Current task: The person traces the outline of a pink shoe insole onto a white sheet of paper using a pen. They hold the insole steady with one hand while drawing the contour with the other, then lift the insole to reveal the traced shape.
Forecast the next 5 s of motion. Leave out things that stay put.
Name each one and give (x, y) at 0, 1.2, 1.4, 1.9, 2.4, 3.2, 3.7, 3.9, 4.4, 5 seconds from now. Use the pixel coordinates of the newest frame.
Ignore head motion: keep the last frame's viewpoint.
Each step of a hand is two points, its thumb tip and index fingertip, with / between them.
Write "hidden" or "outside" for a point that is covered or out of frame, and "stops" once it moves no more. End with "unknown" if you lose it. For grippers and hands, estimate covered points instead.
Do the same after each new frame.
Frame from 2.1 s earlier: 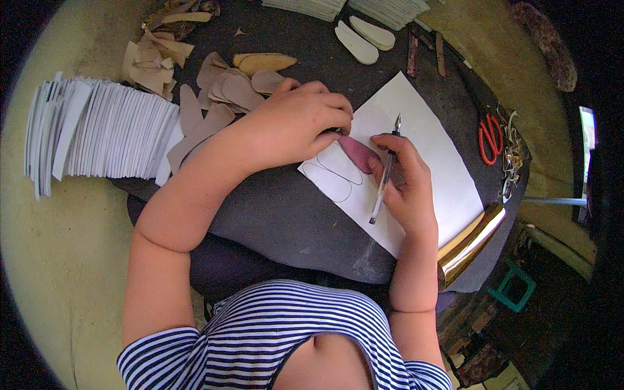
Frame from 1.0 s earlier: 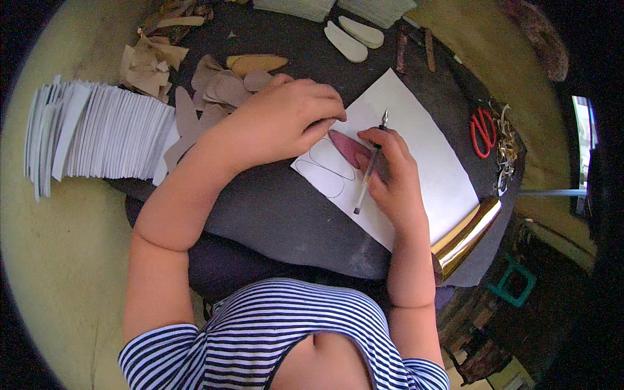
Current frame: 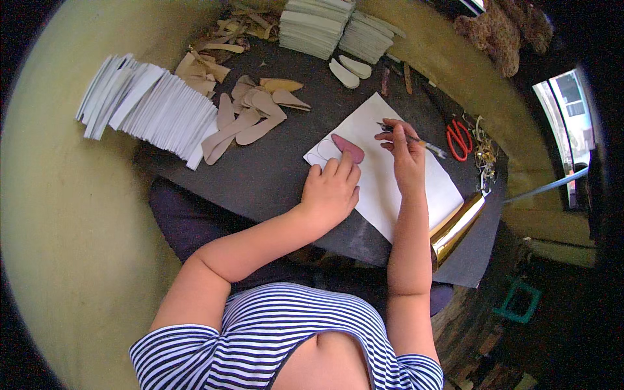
clear and black pen: (413, 139) (359, 123) (358, 120) (345, 133) (344, 127) (349, 120) (347, 114) stops
left hand: (353, 193)/(352, 166) (357, 204)/(355, 165) (357, 204)/(355, 163) (357, 202)/(355, 165) (357, 202)/(356, 164) (363, 208)/(360, 164) stops
right hand: (396, 124)/(382, 122) (348, 142)/(348, 136) (347, 142)/(347, 135) (345, 146)/(340, 133) (345, 141)/(342, 133) (345, 138)/(341, 130) (341, 134)/(344, 126) stops

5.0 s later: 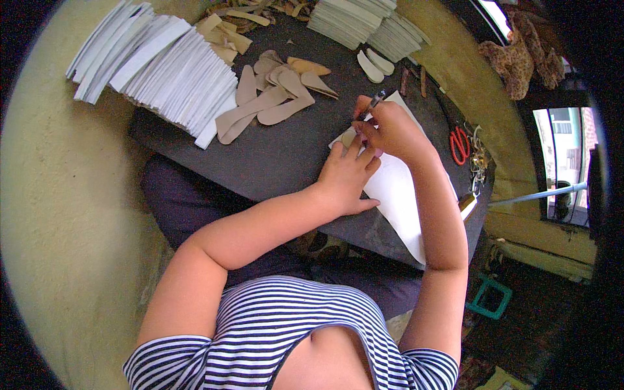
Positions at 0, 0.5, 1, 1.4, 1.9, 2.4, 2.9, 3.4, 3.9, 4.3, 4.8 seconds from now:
clear and black pen: (370, 107) (369, 112) (373, 107) (372, 105) (376, 101) (376, 104) (380, 107) (393, 115) (390, 120) (397, 129) (397, 129)
right hand: (359, 125)/(363, 119) (360, 127)/(360, 120) (359, 125)/(364, 119) (357, 121)/(364, 116) (360, 119)/(364, 114) (358, 122)/(364, 118) (363, 122)/(366, 117) (371, 128)/(375, 123) (370, 130)/(375, 128) (376, 139)/(379, 136) (378, 143)/(384, 138)

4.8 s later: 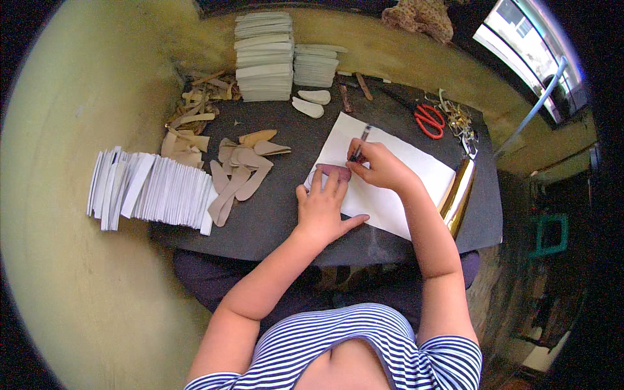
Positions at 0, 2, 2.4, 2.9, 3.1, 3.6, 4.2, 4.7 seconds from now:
clear and black pen: (360, 144) (371, 157) (374, 154) (373, 162) (372, 164) (372, 165) (366, 165) (372, 170)
left hand: (363, 220)/(344, 174) (364, 218)/(345, 176) (364, 218)/(345, 175) (364, 216)/(345, 174) (363, 214)/(345, 173) (362, 212)/(344, 173) (356, 210)/(341, 174) (337, 181)/(337, 174)
right hand: (350, 166)/(352, 158) (356, 172)/(359, 166) (357, 170)/(360, 167) (357, 175)/(358, 171) (357, 175)/(358, 171) (354, 177)/(357, 173) (350, 178)/(355, 173) (352, 183)/(355, 177)

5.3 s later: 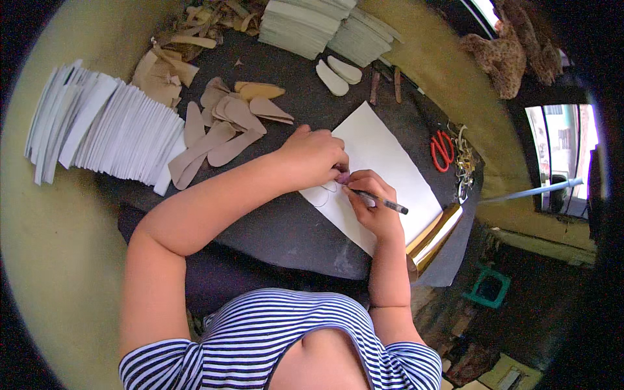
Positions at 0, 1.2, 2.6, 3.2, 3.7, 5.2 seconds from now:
clear and black pen: (376, 199) (386, 188) (375, 199) (371, 200) stops
left hand: (334, 176)/(337, 171) (336, 178)/(338, 172) (332, 177)/(337, 168) (332, 176)/(337, 167) (326, 167)/(334, 166) (327, 170)/(335, 167)

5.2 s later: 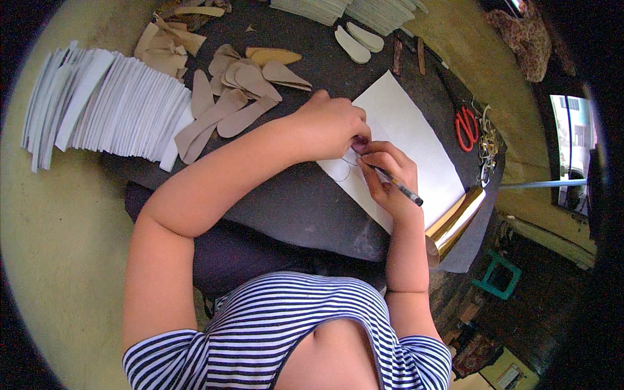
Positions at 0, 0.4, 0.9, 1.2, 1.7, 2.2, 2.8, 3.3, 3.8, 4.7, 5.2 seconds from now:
pink insole template: (359, 144) (359, 143) (357, 137) (354, 138) (354, 137) (355, 139) (352, 138) (353, 138) (348, 132) stops
clear and black pen: (392, 180) (389, 182) (383, 183) (385, 182) (382, 180) (384, 181) (379, 180) (381, 180) (377, 176) stops
left hand: (349, 143)/(358, 140) (349, 143)/(357, 139) (350, 137)/(375, 122) (345, 130)/(376, 114) (346, 129)/(378, 111) (347, 128)/(376, 113) (347, 128)/(372, 116) (344, 129)/(372, 114) (340, 130)/(348, 116) (335, 126)/(339, 122) (335, 125)/(340, 122)
right hand: (359, 165)/(363, 159) (359, 163)/(362, 157) (359, 159)/(362, 155) (355, 159)/(358, 155) (355, 157)/(360, 153) (356, 157)/(361, 154) (357, 154)/(357, 152) (355, 155)/(357, 151) (352, 153)/(353, 147) stops

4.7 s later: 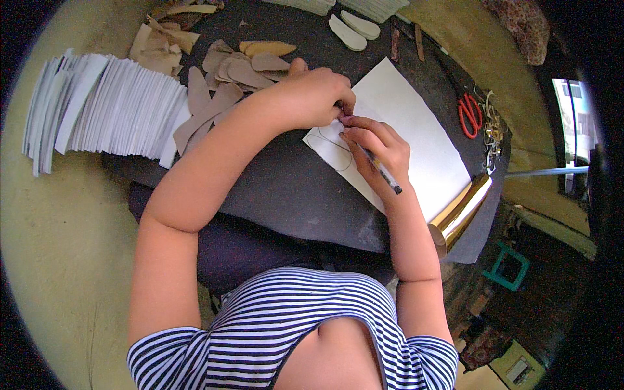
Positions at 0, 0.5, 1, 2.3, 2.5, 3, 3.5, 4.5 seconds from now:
pink insole template: (346, 120) (348, 121) (356, 127) (361, 111) stops
clear and black pen: (375, 163) (379, 161) (430, 153) (394, 119) (394, 124) (391, 127) (389, 131) (387, 130)
left hand: (335, 115)/(339, 112) (334, 114)/(340, 111) (337, 122)/(350, 109) (365, 112)/(353, 94) (363, 111)/(359, 95) (350, 101)/(358, 89) (340, 110)/(358, 94) (336, 111)/(358, 94)
right hand: (352, 139)/(353, 134) (351, 141)/(353, 134) (394, 129)/(402, 128) (370, 116)/(375, 95) (368, 119)/(375, 99) (370, 124)/(375, 102) (371, 134)/(375, 107) (369, 133)/(371, 109)

